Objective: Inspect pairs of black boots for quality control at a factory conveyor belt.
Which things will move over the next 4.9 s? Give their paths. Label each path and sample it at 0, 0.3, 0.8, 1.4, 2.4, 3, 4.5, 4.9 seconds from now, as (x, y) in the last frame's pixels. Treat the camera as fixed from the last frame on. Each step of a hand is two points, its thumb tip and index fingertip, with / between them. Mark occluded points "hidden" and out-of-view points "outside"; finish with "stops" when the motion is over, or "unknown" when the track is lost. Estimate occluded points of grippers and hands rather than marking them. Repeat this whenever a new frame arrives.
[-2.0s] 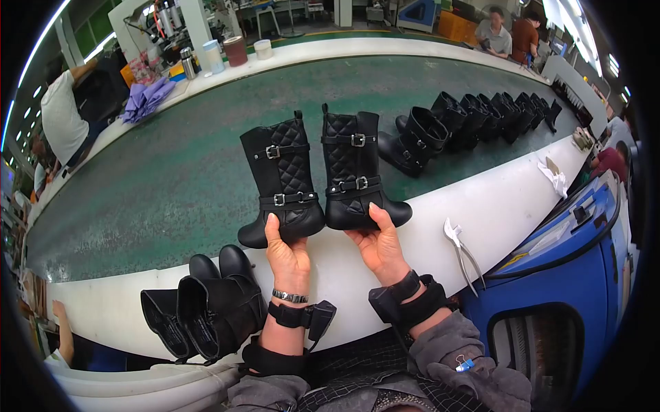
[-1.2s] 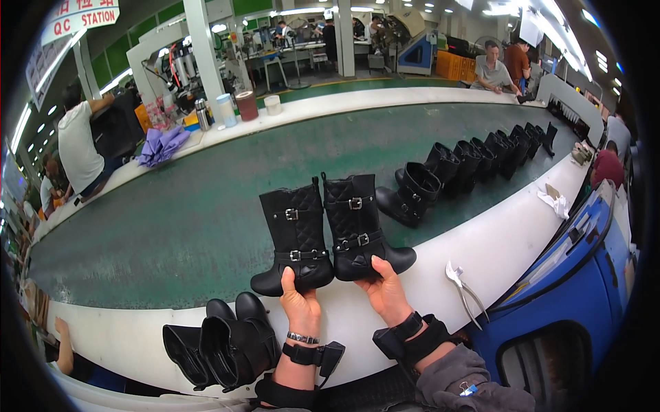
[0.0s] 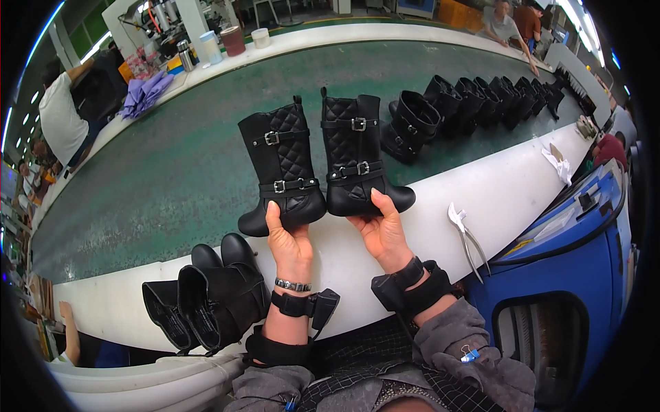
black quilted buckle boot: (282, 171) (282, 170) (280, 171) (279, 171) (316, 203) (306, 314) stops
black quilted buckle boot: (357, 161) (358, 161) (358, 160) (354, 161) (371, 165) (329, 211) (346, 135) (329, 153)
black quilted buckle boot: (223, 297) (223, 297) (223, 297) (223, 297) (223, 297) (223, 297) (257, 172) (253, 176)
right hand: (375, 190)/(362, 187) (376, 191)/(362, 188) (376, 191)/(362, 188) (373, 193)/(360, 187) (392, 183)/(346, 197) (364, 192)/(330, 207) (378, 163)/(353, 162) (355, 182)/(338, 181)

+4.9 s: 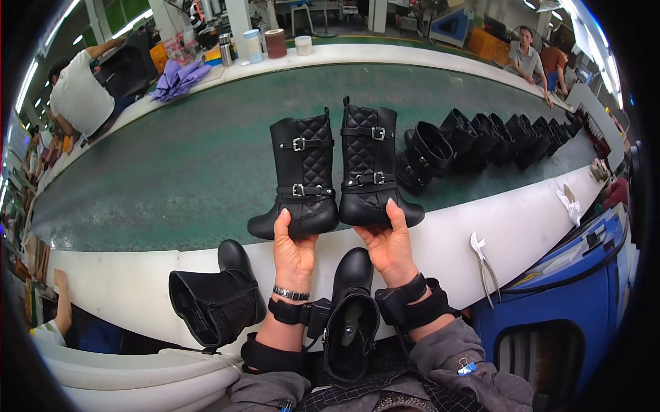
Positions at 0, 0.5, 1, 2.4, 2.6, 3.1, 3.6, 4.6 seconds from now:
black quilted buckle boot: (371, 170) (374, 174) (373, 175) (374, 175) (368, 173) (356, 183) (410, 202) (367, 165)
black quilted buckle boot: (301, 180) (301, 182) hidden (298, 181) (301, 179) (304, 177) (264, 218) (262, 206)
right hand: (393, 201)/(375, 197) (390, 204)/(372, 203) (389, 204)/(372, 203) (386, 206)/(369, 203) (388, 205)/(364, 201) (376, 194)/(347, 196) (381, 198)/(342, 206) (352, 167)/(327, 171)

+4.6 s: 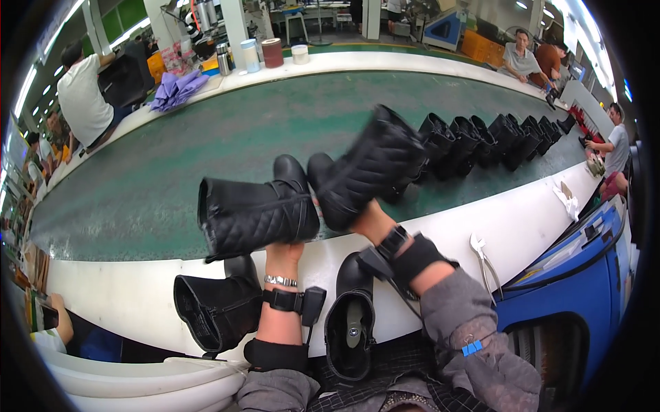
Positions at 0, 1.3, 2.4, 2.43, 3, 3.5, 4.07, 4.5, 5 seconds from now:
black quilted buckle boot: (363, 170) (308, 208) stops
black quilted buckle boot: hidden (401, 176) (301, 310) (302, 309) (294, 311) (306, 286) (342, 294) stops
black quilted buckle boot: (435, 139) (435, 139) (435, 139) (435, 139) (416, 150) (447, 190) (470, 279) (477, 277) (480, 279)
left hand: (264, 209)/(284, 197) (333, 380)/(316, 274) (305, 350)/(243, 343) (310, 355)/(248, 352) (341, 336)/(317, 319) (345, 292)/(330, 275) (362, 309)/(362, 291) (360, 311)/(361, 292) (361, 316)/(360, 291)
right hand: (349, 173)/(325, 177) (406, 170)/(406, 178) (353, 344)/(339, 300) (361, 343)/(340, 303) (406, 156)/(413, 147) (443, 185)/(435, 183) (454, 277)/(440, 269) (458, 282)/(446, 271) (461, 284)/(447, 271)

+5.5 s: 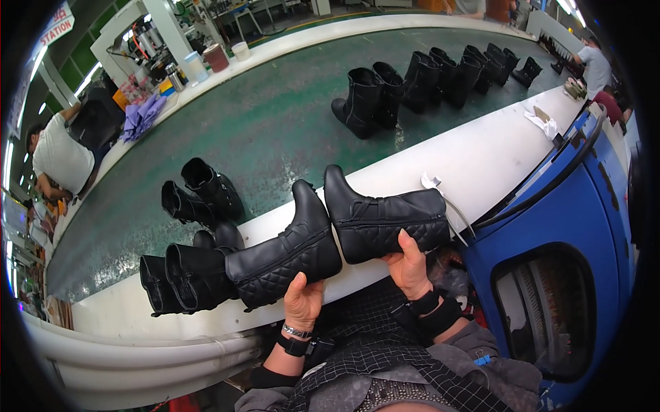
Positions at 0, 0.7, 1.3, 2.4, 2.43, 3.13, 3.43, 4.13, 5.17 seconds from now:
black quilted buckle boot: (286, 257) (315, 277) (327, 275) (341, 290) (341, 291) (350, 289) (355, 288) (308, 293) (265, 193)
black quilted buckle boot: (382, 220) (356, 266) (361, 269) (366, 278) (367, 279) (372, 280) (373, 277) (342, 282) (319, 139)
left hand: (303, 275)/(300, 252) (349, 298)/(301, 280) (341, 298)/(313, 285) (328, 233)/(322, 229) (322, 230)/(321, 229) (318, 265)/(319, 239) (345, 269)/(328, 245) (262, 261)/(297, 239) (265, 190)/(281, 175)
right hand: (402, 232)/(387, 220) (350, 298)/(364, 271) (350, 303)/(358, 277) (364, 302)/(370, 266) (365, 301)/(369, 267) (370, 296)/(366, 268) (373, 296)/(374, 263) (377, 291)/(372, 276) (357, 144)/(340, 147)

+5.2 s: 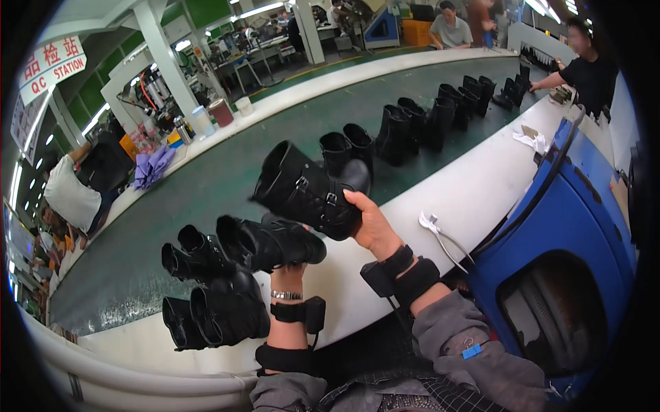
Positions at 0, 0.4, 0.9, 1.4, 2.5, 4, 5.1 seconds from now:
black quilted buckle boot: (270, 243) (309, 233) (282, 213) (287, 214) stops
black quilted buckle boot: (311, 196) (330, 175) (338, 190) (340, 187) (340, 189) (345, 186) (346, 188)
right hand: (347, 195)/(333, 199) (354, 206)/(343, 205) (358, 207)/(347, 206) stops

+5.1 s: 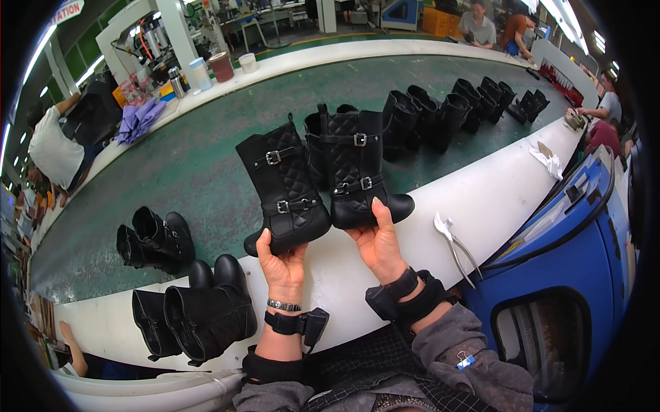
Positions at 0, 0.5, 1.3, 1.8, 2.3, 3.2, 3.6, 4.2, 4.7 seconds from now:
black quilted buckle boot: (284, 193) (302, 185) (298, 188) (264, 194) (248, 204) (245, 204) (247, 204) (297, 211) (308, 248)
black quilted buckle boot: (360, 171) (359, 165) (372, 161) (371, 163) (371, 167) (377, 166) (378, 168) (373, 203) (416, 207)
left hand: (264, 229)/(276, 219) (276, 228)/(295, 220) (280, 230)/(302, 224) (270, 237)/(296, 231) (259, 242)/(292, 234) (253, 242)/(289, 235) (255, 243)/(291, 237) (274, 235)/(295, 224) (267, 267)/(287, 261)
right hand: (378, 198)/(359, 193) (387, 196)/(355, 200) (394, 196)/(358, 205) (392, 196)/(360, 207) (391, 197)/(359, 205) (396, 197)/(362, 207) (395, 199)/(364, 207) (395, 220)/(360, 232) (435, 228)/(414, 228)

